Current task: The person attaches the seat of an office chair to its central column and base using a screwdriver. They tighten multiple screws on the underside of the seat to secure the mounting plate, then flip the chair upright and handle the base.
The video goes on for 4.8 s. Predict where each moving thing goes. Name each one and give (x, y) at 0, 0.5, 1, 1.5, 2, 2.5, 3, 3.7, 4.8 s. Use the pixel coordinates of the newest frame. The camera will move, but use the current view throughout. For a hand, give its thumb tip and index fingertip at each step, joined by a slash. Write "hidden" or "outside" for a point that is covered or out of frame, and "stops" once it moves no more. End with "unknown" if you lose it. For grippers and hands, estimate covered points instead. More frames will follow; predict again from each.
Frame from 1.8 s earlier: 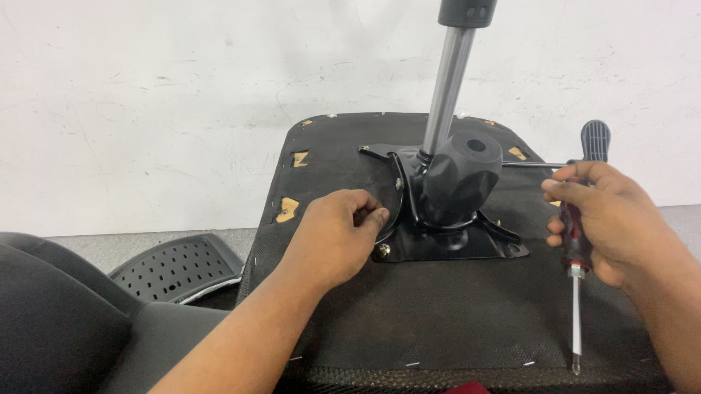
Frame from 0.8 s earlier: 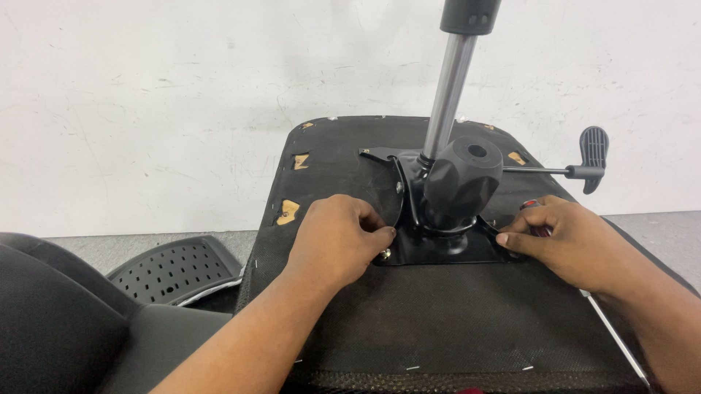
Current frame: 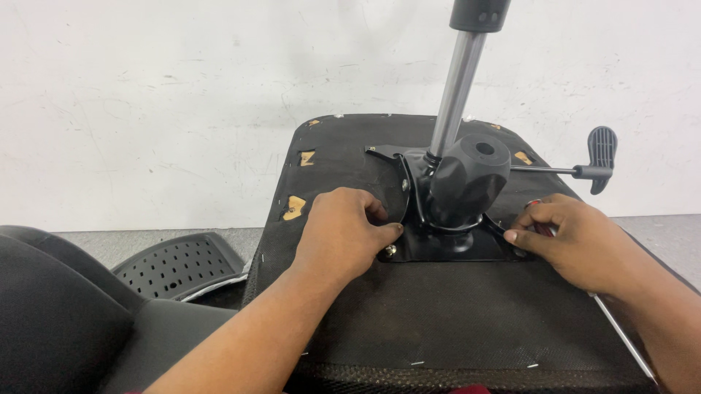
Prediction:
left hand: (398, 229)/(382, 221) (391, 230)/(383, 221) (402, 231)/(386, 232) (397, 230)/(386, 227) (391, 230)/(386, 229) (381, 251)/(389, 247) (392, 249)/(396, 236) (392, 262)/(382, 243) (393, 260)/(373, 247)
right hand: (503, 236)/(522, 247) (499, 242)/(514, 244) (498, 241)/(517, 244) (525, 239)/(513, 239) (517, 243)/(518, 242) (514, 234)/(518, 240) (516, 235)/(515, 243) (515, 237)/(514, 242) (521, 236)/(511, 240)

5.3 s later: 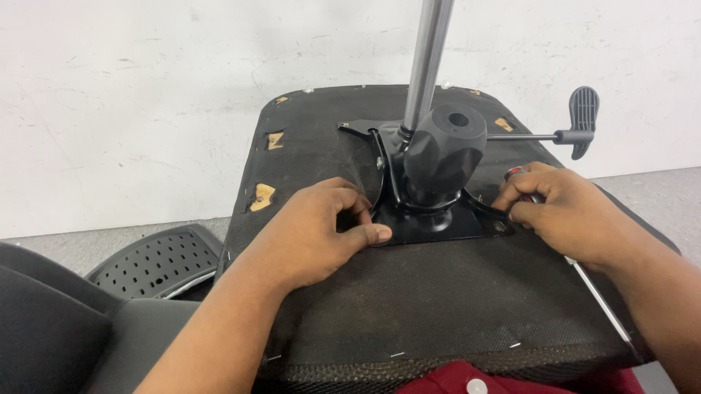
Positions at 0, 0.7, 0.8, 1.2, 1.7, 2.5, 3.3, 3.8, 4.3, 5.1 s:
left hand: (380, 237)/(356, 237) (381, 237)/(380, 231) (371, 252)/(355, 236) (380, 245)/(358, 229) (382, 236)/(381, 227) (357, 240)/(357, 229) (372, 246)/(353, 239) (383, 240)/(380, 220) (383, 248)/(357, 232) (386, 243)/(371, 216)

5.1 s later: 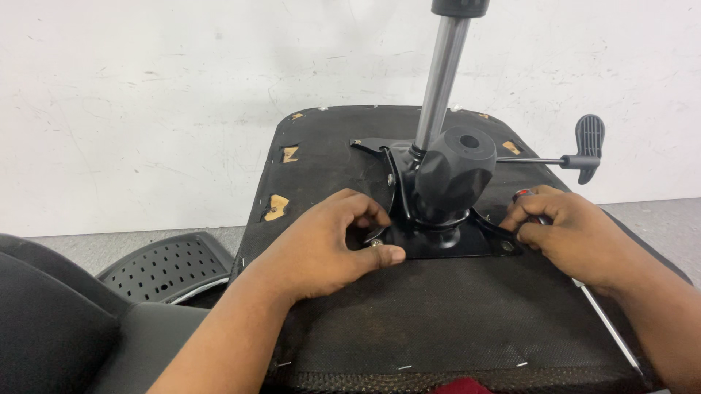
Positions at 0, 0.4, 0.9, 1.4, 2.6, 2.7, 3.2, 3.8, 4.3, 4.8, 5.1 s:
brass screw: (376, 243) (380, 241) (366, 220) hidden (360, 208) (358, 209) (362, 212) hidden hidden (355, 189) (363, 201)
left hand: (395, 256)/(380, 228) (397, 253)/(394, 227) (369, 230)/(356, 231) (353, 227)/(367, 227) (372, 229)/(370, 225) (371, 232)/(367, 227) (370, 236)/(370, 232) (378, 234)/(369, 232) (374, 239)/(364, 239) (363, 206)/(373, 196) (364, 211)/(368, 185)
right hand: (516, 233)/(508, 236) (515, 234)/(507, 236) (511, 234)/(507, 237) (514, 235)/(505, 236) (510, 241)/(507, 241) (506, 240)/(505, 240) (507, 233)/(509, 241) (514, 237)/(493, 228) (513, 238)/(501, 241) stops

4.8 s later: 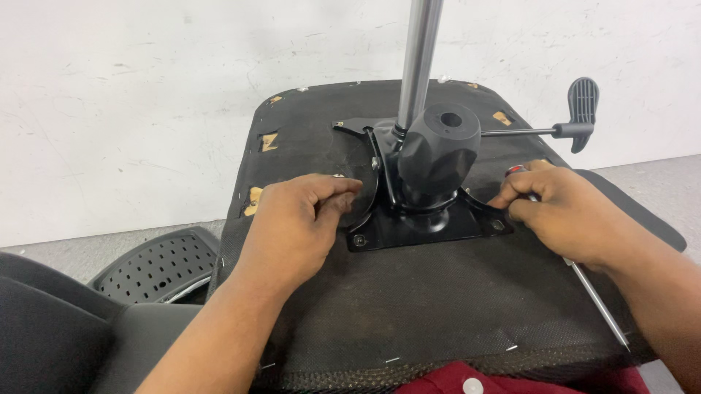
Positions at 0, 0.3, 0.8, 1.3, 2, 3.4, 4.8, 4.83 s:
red and black screwdriver: (568, 260) (569, 261) (569, 260) (570, 260) (570, 261) (564, 250) (537, 231) (537, 231)
brass screw: (338, 177) (347, 190) (363, 230) (360, 239) (361, 233) hidden (361, 237) (361, 237)
left hand: (348, 195)/(358, 184) (349, 199)/(352, 173) (364, 230)/(368, 221) (359, 233)/(358, 231) (366, 244)/(358, 236) (366, 232)/(371, 212) (363, 209)/(360, 202) (363, 209)/(360, 201)
right hand: (504, 210)/(496, 214) (504, 212)/(493, 215) (503, 212)/(494, 213) (503, 212)/(493, 211) (504, 211)/(496, 215) (480, 194)/(481, 193) (485, 189)/(474, 192) (487, 188)/(477, 191)

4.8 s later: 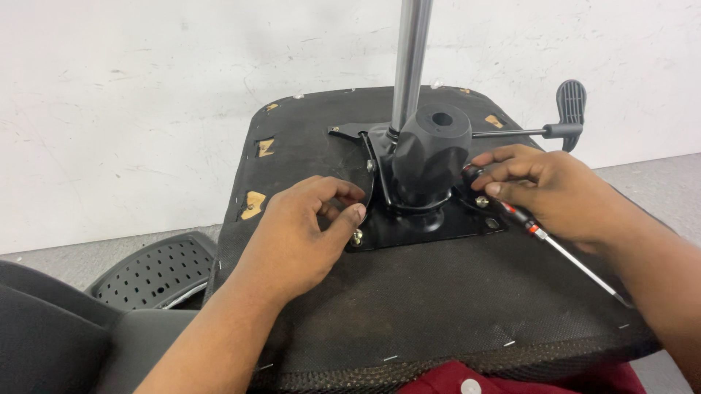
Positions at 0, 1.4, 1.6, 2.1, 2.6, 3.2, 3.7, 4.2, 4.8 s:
brass screw: (482, 201) hidden hidden hidden (503, 204) (498, 218) (502, 218) (496, 221) (497, 224)
left hand: (361, 210)/(358, 202) (470, 197)/(443, 96) (464, 192)/(449, 113) (457, 201)/(454, 133) (461, 193)/(450, 126) stops
right hand: (484, 188)/(473, 191) (508, 167)/(496, 186) (499, 172)/(494, 191) (505, 169)/(488, 182) (500, 204)/(495, 206) (499, 211)/(498, 217) (498, 213)/(498, 212) (493, 219)/(499, 217) (496, 234)/(515, 230)

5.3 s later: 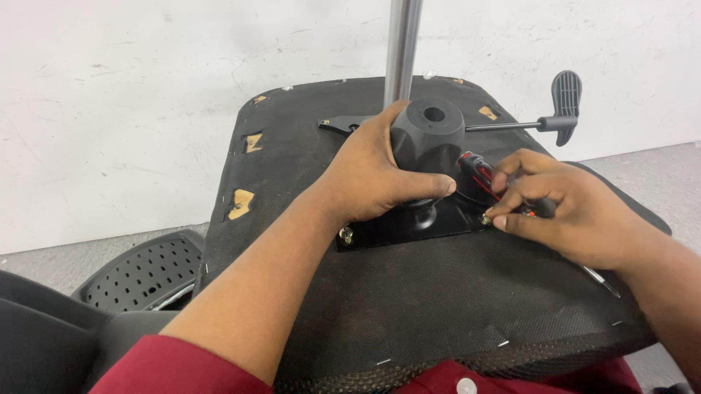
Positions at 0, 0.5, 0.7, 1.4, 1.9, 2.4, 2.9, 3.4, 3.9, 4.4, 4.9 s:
red and black screwdriver: (529, 212) (527, 206) (541, 197) (542, 150) (395, 119) (339, 119) (346, 117) (339, 111) (344, 119) (332, 121) (327, 128)
left hand: (452, 193)/(435, 117) (455, 192)/(428, 116) (456, 187)/(421, 91) (399, 107)/(390, 89) (323, 197)/(329, 191) (344, 238)/(343, 216) (350, 235)/(347, 222) (353, 235)/(348, 225) (346, 230)/(351, 226) (354, 234)/(349, 221) (353, 242)/(348, 229)
right hand: (495, 229)/(493, 221) (495, 194)/(515, 173) (525, 162)/(523, 153) (576, 85)/(521, 84) (427, 109)/(413, 77) (360, 122)/(351, 61) (372, 112)/(366, 46) (355, 126)/(362, 47) (331, 149)/(337, 101) (352, 152)/(317, 152) (349, 163)/(323, 155)

